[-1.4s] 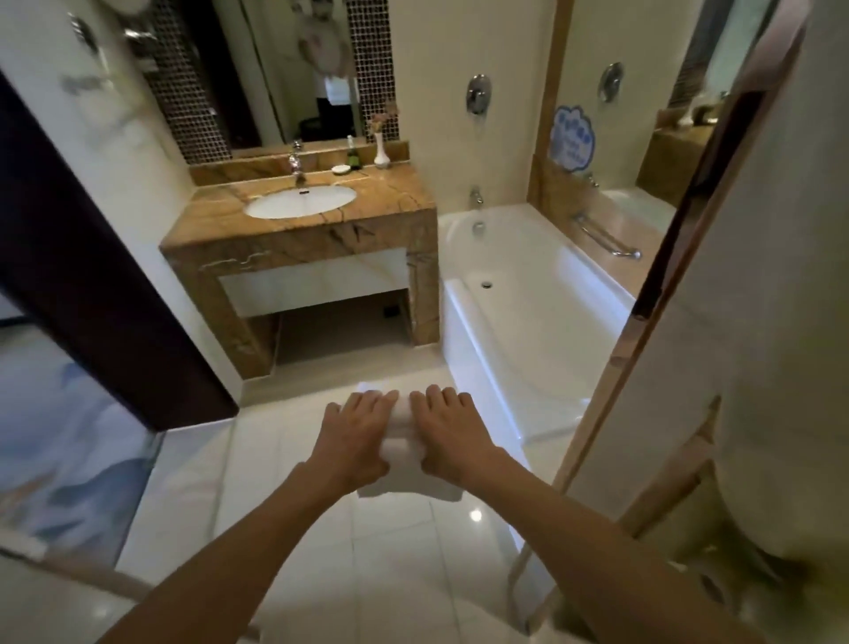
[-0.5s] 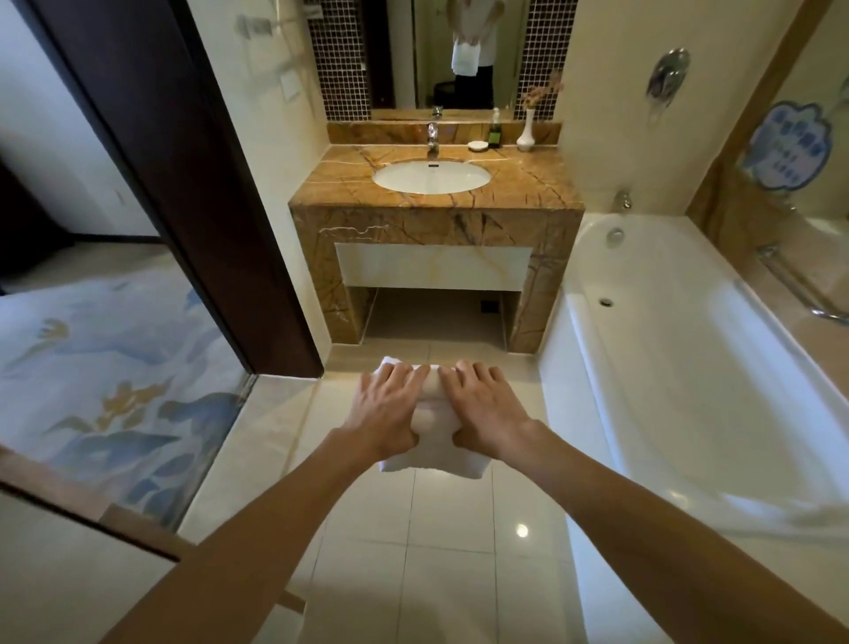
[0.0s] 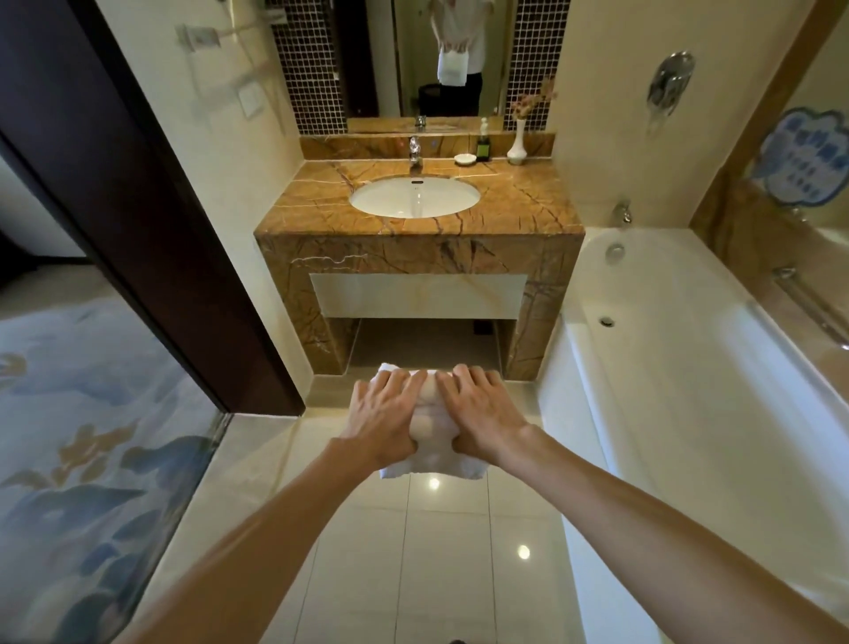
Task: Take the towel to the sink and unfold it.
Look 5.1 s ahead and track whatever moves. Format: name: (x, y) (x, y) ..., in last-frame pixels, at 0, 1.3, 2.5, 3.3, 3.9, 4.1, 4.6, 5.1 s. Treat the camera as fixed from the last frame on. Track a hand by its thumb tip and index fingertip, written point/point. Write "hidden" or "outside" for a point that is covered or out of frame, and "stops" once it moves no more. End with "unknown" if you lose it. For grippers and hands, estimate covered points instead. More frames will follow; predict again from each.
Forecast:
white hand towel: (430, 420) (458, 239) (497, 144) (514, 147) (511, 161) (512, 160) (511, 162) (511, 172)
left hand: (428, 434)/(426, 369) (449, 241)/(460, 204) (490, 149)/(499, 122) (502, 169)/(508, 144) (512, 166)/(509, 162) (513, 159)/(511, 156) (513, 161)/(511, 161) (497, 156)/(497, 151)
right hand: (450, 436)/(438, 372) (467, 251)/(468, 216) (505, 154)/(505, 128) (523, 168)/(523, 146) (511, 173)/(516, 165) (511, 167)/(515, 157) (509, 172)/(514, 161) (525, 158)/(527, 155)

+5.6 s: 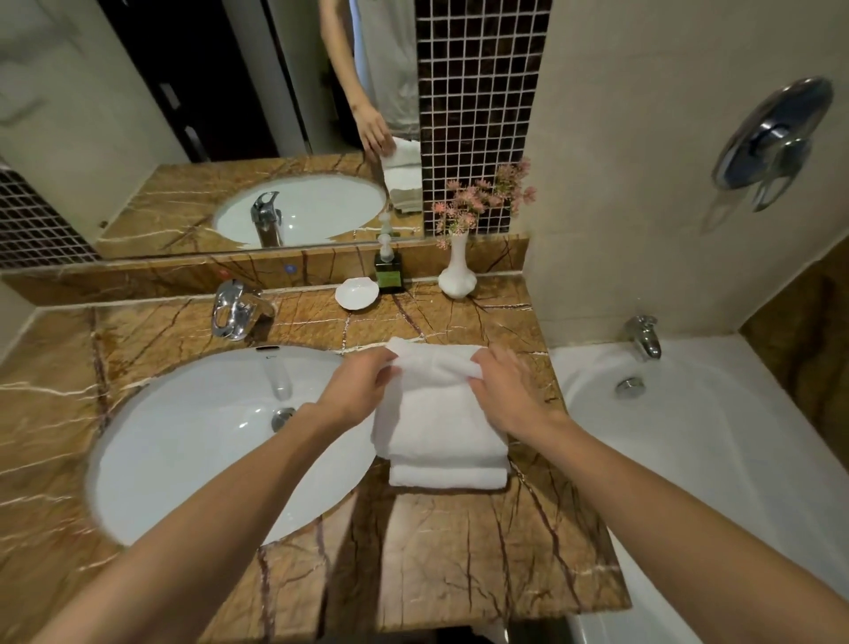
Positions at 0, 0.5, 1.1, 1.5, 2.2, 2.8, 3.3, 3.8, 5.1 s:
white hand towel: (436, 405) (430, 441) (431, 483) (434, 482) (433, 461) (438, 463) (436, 452) (438, 446) (424, 513)
left hand: (395, 364)/(399, 363) (376, 427)/(382, 417) (379, 563)/(383, 548) (368, 599)/(388, 570) (419, 561)/(427, 510) (409, 390)/(404, 360) (414, 353)/(410, 340) (417, 344)/(417, 349) (378, 368)/(370, 371)
right hand: (471, 374)/(472, 359) (481, 450)/(478, 435) (490, 573)/(478, 548) (492, 592)/(474, 567) (447, 562)/(454, 545) (463, 392)/(466, 362) (448, 364)/(453, 343) (463, 344)/(461, 338) (485, 386)/(476, 381)

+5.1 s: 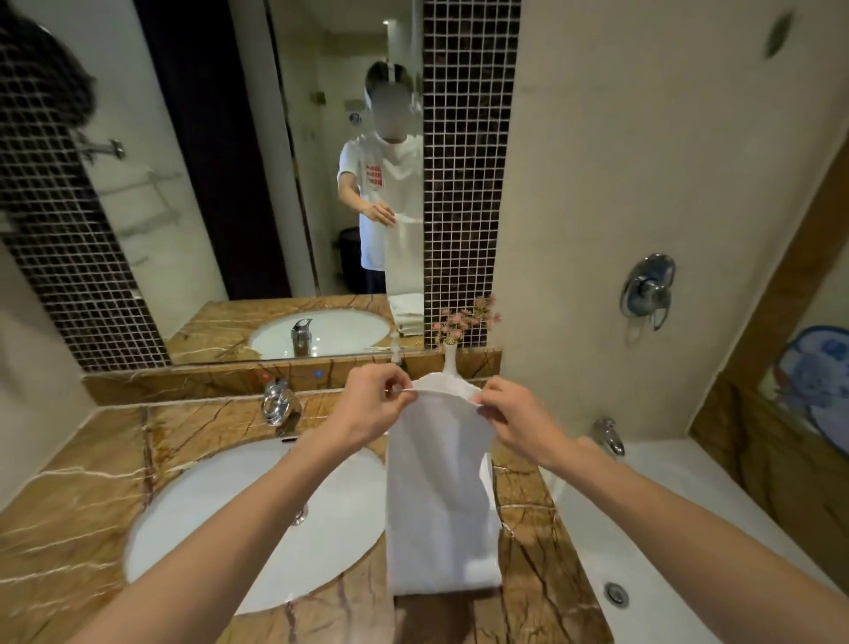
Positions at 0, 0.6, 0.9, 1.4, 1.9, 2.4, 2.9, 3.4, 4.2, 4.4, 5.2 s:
white hand towel: (442, 494) (457, 502) (460, 503) (459, 500) (457, 499) (435, 494) (292, 549) outside outside outside outside
left hand: (415, 393)/(412, 394) (422, 395)/(413, 394) (425, 400)/(413, 401) (419, 397)/(410, 401) (417, 404)/(401, 395) (367, 403)/(356, 416) (122, 500)/(112, 524) outside outside outside outside
right hand: (476, 413)/(470, 412) (495, 400)/(495, 406) (500, 404)/(499, 400) (497, 400)/(500, 394) (496, 395)/(492, 391) (450, 378)/(441, 372) (254, 420)/(245, 423) outside outside outside (26, 565)/(12, 576)

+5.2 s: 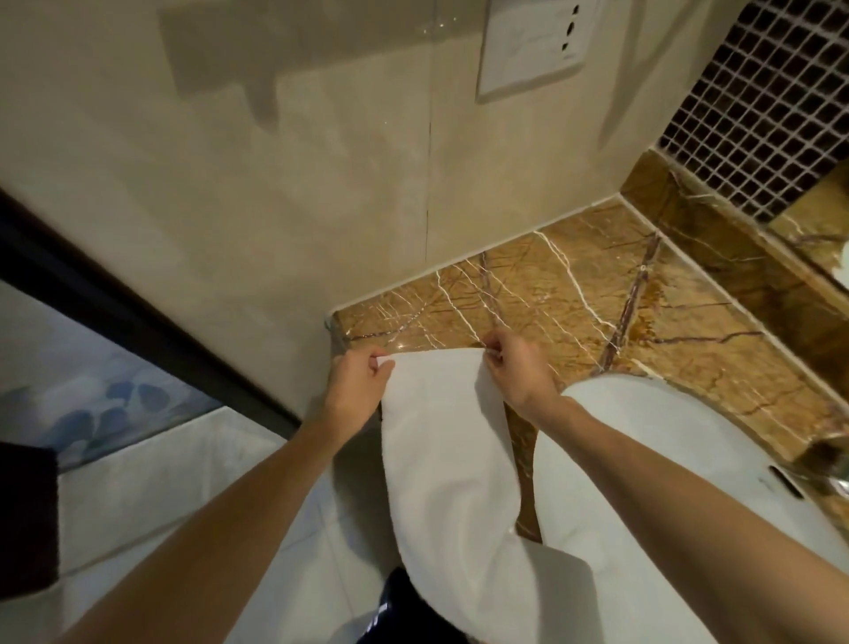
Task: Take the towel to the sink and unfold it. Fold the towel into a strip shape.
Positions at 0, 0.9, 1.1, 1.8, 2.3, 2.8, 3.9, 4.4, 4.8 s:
white hand towel: (458, 505) (458, 508) (460, 515) (458, 511) (463, 529) (483, 566) outside outside outside
left hand: (390, 360)/(383, 350) (433, 414)/(414, 375) (430, 433)/(417, 390) (434, 557)/(420, 502) (445, 579)/(422, 528) (451, 580)/(442, 562) outside/(435, 617) outside outside
right hand: (495, 350)/(481, 345) (444, 402)/(446, 369) (461, 424)/(467, 425) (511, 564)/(509, 520) (519, 587)/(530, 558) (533, 606)/(537, 601) outside outside outside

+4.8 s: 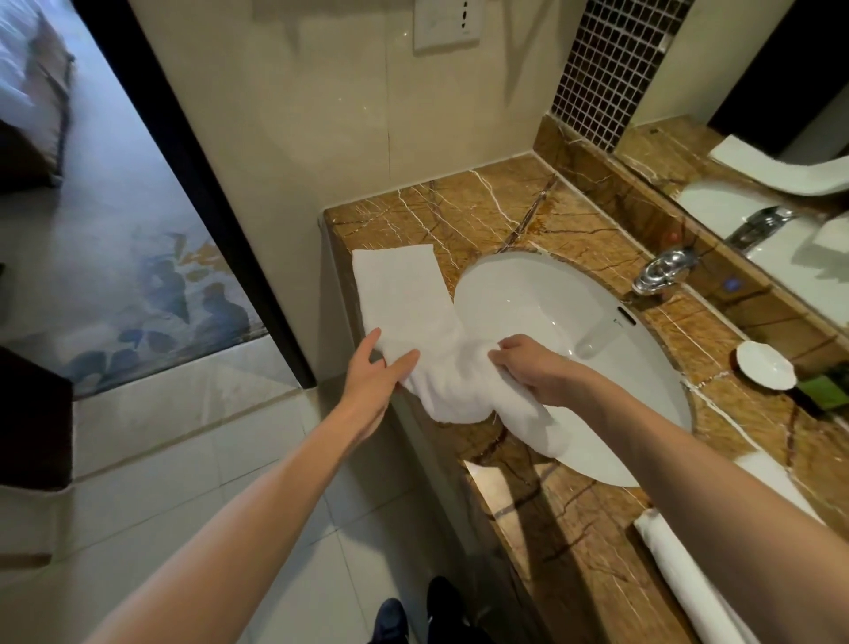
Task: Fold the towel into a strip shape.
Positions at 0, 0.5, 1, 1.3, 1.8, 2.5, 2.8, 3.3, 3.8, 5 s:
white hand towel: (438, 348) (453, 371) (477, 382) (481, 398) (504, 436) (505, 465) (510, 460) (511, 456) (516, 462) (486, 410)
left hand: (419, 354)/(386, 330) (449, 406)/(409, 359) (447, 387)/(417, 358) (469, 437)/(423, 388) (480, 491)/(449, 436) (492, 520)/(451, 494) (477, 531)/(453, 502) (486, 526)/(471, 493) (492, 499)/(467, 447) (455, 373)/(441, 341)
right hand: (492, 354)/(485, 367) (501, 358)/(494, 372) (528, 419)/(533, 422) (527, 413)/(514, 415) (552, 446)/(548, 451) (570, 492)/(552, 499) (585, 493)/(616, 498) (604, 504)/(609, 497) (550, 446)/(551, 433) (471, 409)/(463, 372)

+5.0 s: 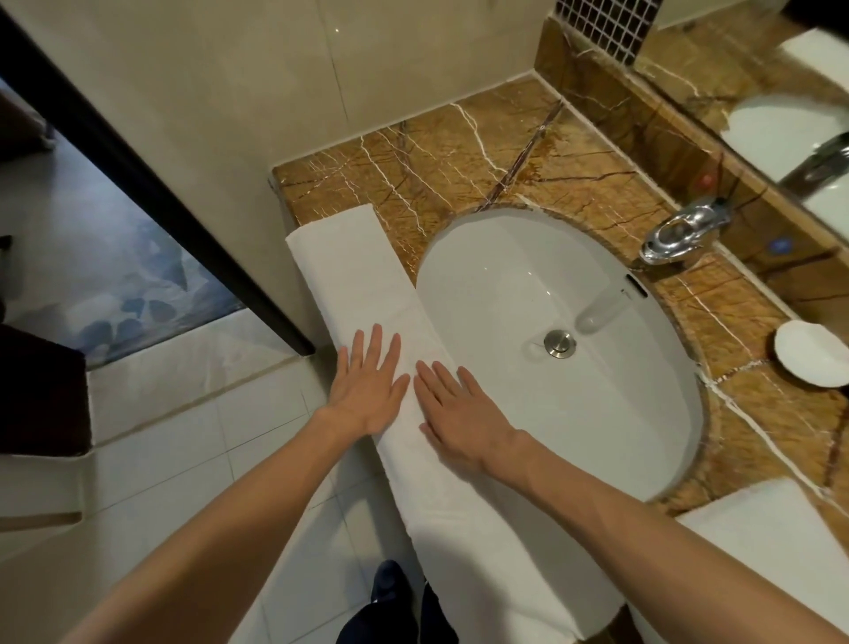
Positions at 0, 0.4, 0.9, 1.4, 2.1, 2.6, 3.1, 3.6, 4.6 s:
white hand towel: (422, 432) (415, 432) (412, 367) stops
white hand towel: (763, 558) (763, 558) (763, 558) (706, 580) (688, 572) (726, 596) (725, 636) (680, 619) (629, 603)
left hand: (406, 371)/(393, 331) (408, 369)/(399, 328) (529, 397)/(538, 386) (759, 568)/(795, 531) (814, 579)/(844, 524) (804, 596)/(839, 592) outside outside outside/(756, 584)
right hand: (422, 415)/(416, 369) (421, 414)/(419, 369) (553, 446)/(561, 421) (830, 639)/outside outside outside outside outside outside

